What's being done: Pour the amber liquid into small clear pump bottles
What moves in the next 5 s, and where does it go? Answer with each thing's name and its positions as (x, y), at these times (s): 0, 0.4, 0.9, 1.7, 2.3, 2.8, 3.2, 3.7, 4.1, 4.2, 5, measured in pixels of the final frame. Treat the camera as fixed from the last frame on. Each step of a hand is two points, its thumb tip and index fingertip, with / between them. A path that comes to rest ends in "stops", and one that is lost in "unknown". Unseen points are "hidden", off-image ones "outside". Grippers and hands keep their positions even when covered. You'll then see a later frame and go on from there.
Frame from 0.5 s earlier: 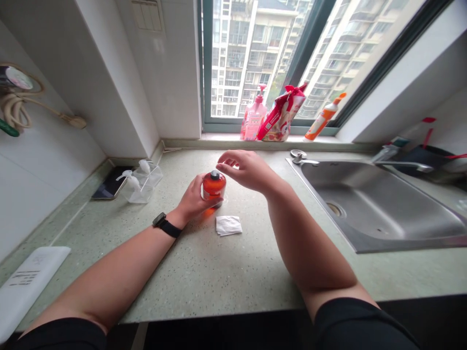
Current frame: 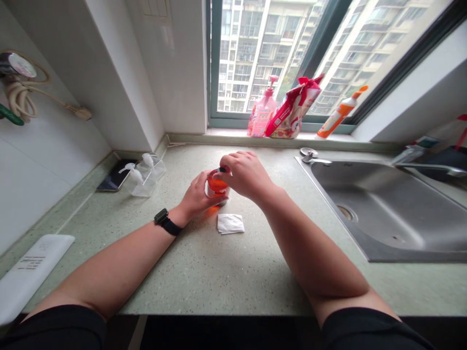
amber plastic bottle: (218, 188) (218, 188) (218, 188) (219, 189) (218, 189) (219, 187) (218, 186) (221, 185) (242, 170) (244, 170) (248, 171)
small black screw cap: (222, 170) (220, 172) (221, 172) (221, 173) (221, 173) (239, 152) (276, 181) (275, 195) (269, 198) stops
left hand: (228, 198)/(217, 175) (226, 197)/(218, 175) (228, 197)/(219, 174) (228, 198)/(218, 176) (228, 199)/(219, 176) (226, 197)/(218, 173) (225, 197)/(218, 173) (228, 194)/(217, 173) (249, 179)/(239, 161) (251, 179)/(242, 161) (159, 173)/(111, 145)
right hand: (215, 172)/(223, 173) (222, 172)/(215, 174) (211, 177)/(215, 173) (216, 177)/(212, 178) (221, 176)/(210, 177) (237, 156)/(232, 154) (274, 187)/(273, 183) (274, 201)/(269, 194) (264, 204)/(263, 199) (263, 203)/(263, 199) (268, 186)/(261, 188)

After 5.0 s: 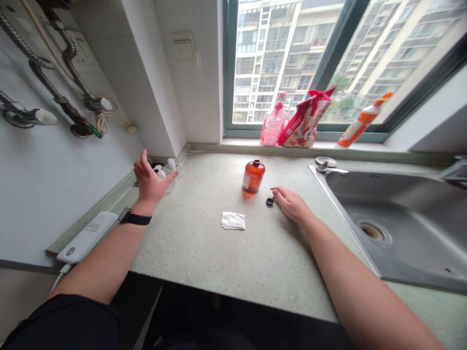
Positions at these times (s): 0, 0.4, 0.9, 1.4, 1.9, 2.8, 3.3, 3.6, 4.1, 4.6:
small clear square bottle: (167, 181) (162, 181) (220, 187) (228, 199) (228, 202) (227, 200) (226, 199) (225, 197) (227, 197) (223, 195)
white pump head with tube: (160, 172) (160, 171) (226, 179) (241, 192) (244, 196) (243, 194) (240, 194) (238, 188) (245, 190) (258, 189)
left hand: (178, 173)/(148, 151) (170, 182)/(149, 169) (227, 197)/(217, 172) (235, 210)/(229, 188) (235, 212)/(230, 189) (233, 212)/(228, 186) (233, 212)/(226, 183) (232, 209)/(223, 181) (232, 210)/(225, 183) (228, 205)/(221, 180)
right hand: (273, 192)/(268, 193) (281, 187)/(275, 189) (250, 183)/(251, 187) (230, 196)/(238, 193) (233, 198)/(238, 195) (232, 199)/(236, 188) (231, 199)/(235, 188) (236, 196)/(239, 191) (236, 195)/(238, 188) (252, 194)/(253, 188)

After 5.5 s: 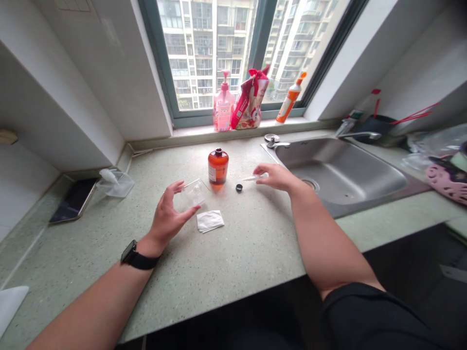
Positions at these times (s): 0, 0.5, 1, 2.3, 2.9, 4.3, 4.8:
amber plastic bottle: (218, 166) (218, 166) (218, 166) (215, 166) (212, 169) stops
right hand: (257, 183)/(253, 177) (259, 186)/(252, 181) (251, 185)/(249, 178) (210, 175)/(220, 158) (212, 179)/(217, 159) (220, 177)/(212, 162) (221, 176)/(212, 161)

